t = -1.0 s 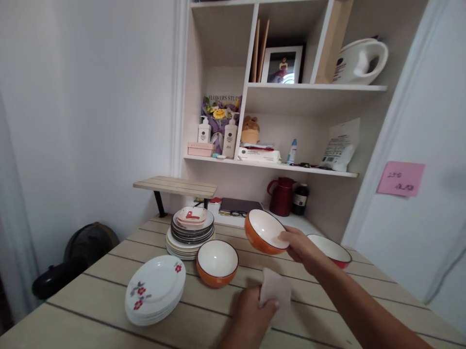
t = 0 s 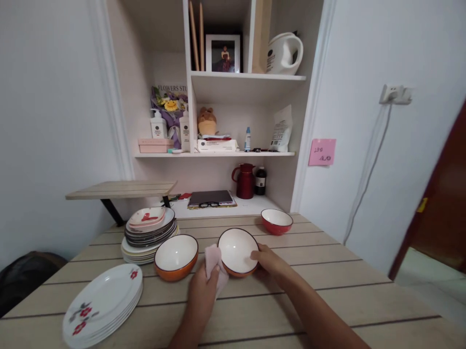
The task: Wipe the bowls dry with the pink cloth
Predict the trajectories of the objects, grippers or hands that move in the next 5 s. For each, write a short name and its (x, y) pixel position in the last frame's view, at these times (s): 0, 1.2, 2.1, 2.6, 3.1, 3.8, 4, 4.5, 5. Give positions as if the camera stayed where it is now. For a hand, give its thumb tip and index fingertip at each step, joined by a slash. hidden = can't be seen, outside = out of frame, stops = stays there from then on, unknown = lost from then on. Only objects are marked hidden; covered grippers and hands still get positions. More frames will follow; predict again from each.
orange bowl with white interior: hidden (234, 267) (235, 263) (239, 260) (241, 255) (243, 255) (246, 257) (241, 254) (233, 250)
pink cloth: (216, 268) (218, 266) (229, 275) (243, 278) (243, 270) (249, 273) (244, 267) (241, 269) (248, 275)
left hand: (220, 265)/(219, 263) (219, 264)/(216, 257) (221, 266)/(222, 247) (252, 302)/(248, 265) (239, 276)/(249, 266) (240, 277)/(253, 269) (239, 275)/(246, 268) (235, 275)/(243, 265) (234, 278)/(250, 262)

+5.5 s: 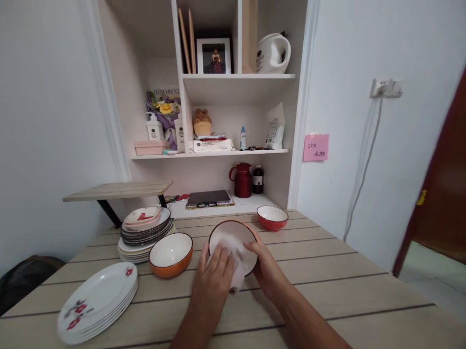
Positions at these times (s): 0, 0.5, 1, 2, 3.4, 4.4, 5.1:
orange bowl with white interior: (233, 248) (214, 247) (239, 248) (229, 248) (238, 255) (238, 254) (236, 250)
pink cloth: (233, 262) (229, 271) (242, 263) (244, 272) (245, 279) (243, 272) (243, 272)
left hand: (227, 266)/(233, 260) (226, 270)/(233, 256) (236, 269)/(242, 260) (237, 275)/(248, 260) (240, 277)/(246, 268) (236, 275)/(242, 265) (236, 274)/(247, 263)
right hand: (244, 244)/(241, 225) (230, 254)/(230, 233) (249, 244)/(244, 225) (242, 246)/(240, 233) (248, 249)/(241, 227) (247, 248)/(242, 224) (245, 249)/(240, 227)

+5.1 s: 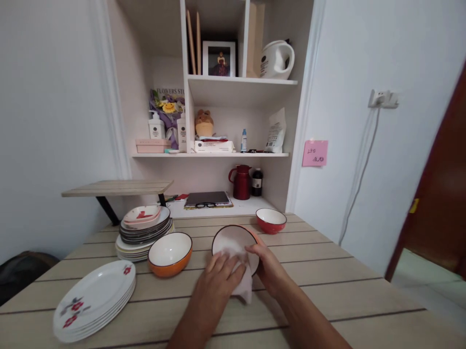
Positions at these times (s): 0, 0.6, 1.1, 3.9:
pink cloth: (242, 273) (238, 272) (231, 265) (243, 266)
left hand: (235, 276)/(247, 264) (240, 286)/(244, 266) (236, 272)/(237, 269) (236, 273)/(244, 255)

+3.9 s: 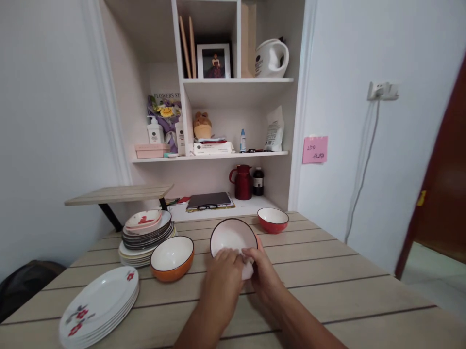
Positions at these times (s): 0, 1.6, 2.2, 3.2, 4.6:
orange bowl with white interior: (234, 244) (240, 254) (234, 249) (233, 250) (230, 252)
pink cloth: (245, 268) (235, 263) (249, 275) (245, 277) (243, 277)
left hand: (239, 275)/(245, 256) (235, 273)/(239, 268) (242, 274)/(250, 260) (239, 280)/(248, 265) (233, 277)/(245, 265)

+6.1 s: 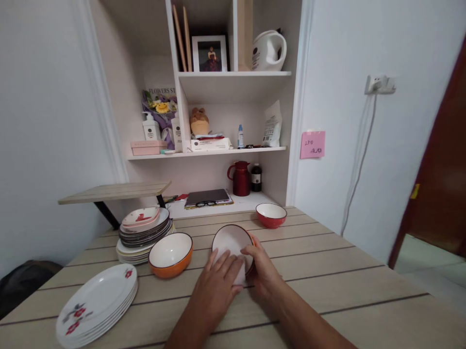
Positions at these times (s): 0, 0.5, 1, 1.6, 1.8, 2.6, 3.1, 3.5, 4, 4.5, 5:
orange bowl with white interior: (234, 250) (238, 255) (234, 254) (230, 250) (232, 249) (237, 256) (225, 247) (224, 243) (228, 247) (235, 253) (232, 248)
pink cloth: (236, 269) (236, 263) (234, 270) (242, 273) (244, 276) (229, 269) (223, 264) (220, 261) (236, 269) (233, 270) (231, 265)
left hand: (238, 284)/(243, 262) (237, 276)/(243, 269) (229, 272)/(236, 266) (236, 280)/(244, 261) (250, 295)/(249, 261) (229, 269)/(233, 266) (220, 263)/(232, 262) (215, 265)/(230, 259) (232, 273)/(243, 261) (233, 272)/(239, 267) (228, 271)/(235, 264)
right hand: (243, 252)/(242, 231) (248, 253)/(238, 229) (242, 251)/(242, 224) (241, 247)/(238, 230) (241, 249)/(240, 225) (243, 245)/(246, 224) (232, 257)/(234, 227) (231, 256)/(232, 221) (237, 254)/(236, 228) (243, 255)/(239, 229) (241, 246)/(245, 222)

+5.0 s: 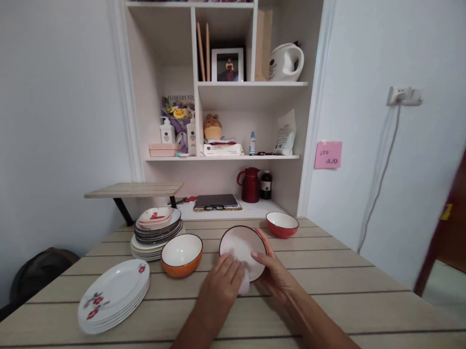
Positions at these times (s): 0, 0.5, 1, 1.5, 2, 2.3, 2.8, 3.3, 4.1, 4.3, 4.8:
orange bowl with white interior: (243, 253) (234, 254) (245, 259) (238, 251) (248, 260) (246, 257) (240, 253) (248, 257) (248, 261) (246, 259) (239, 252)
pink cloth: (241, 270) (249, 280) (245, 272) (245, 274) (247, 272) (247, 279) (253, 278) (243, 270) (250, 285) (248, 282) (247, 280)
left hand: (238, 277)/(245, 270) (241, 279)/(252, 267) (242, 278)/(246, 272) (239, 276)/(247, 267) (246, 279)/(251, 272) (243, 280)/(251, 271) (245, 282)/(255, 268) (241, 273)/(247, 265) (246, 280)/(252, 274) (243, 280)/(250, 272) (241, 278)/(250, 269)
right hand: (253, 252)/(256, 228) (245, 253)/(243, 237) (255, 249)/(252, 230) (246, 257)/(245, 232) (259, 261)/(250, 231) (256, 253)/(256, 227) (252, 250)/(248, 231) (260, 255)/(253, 228) (256, 252)/(250, 234) (255, 252)/(254, 229) (249, 255)/(247, 231)

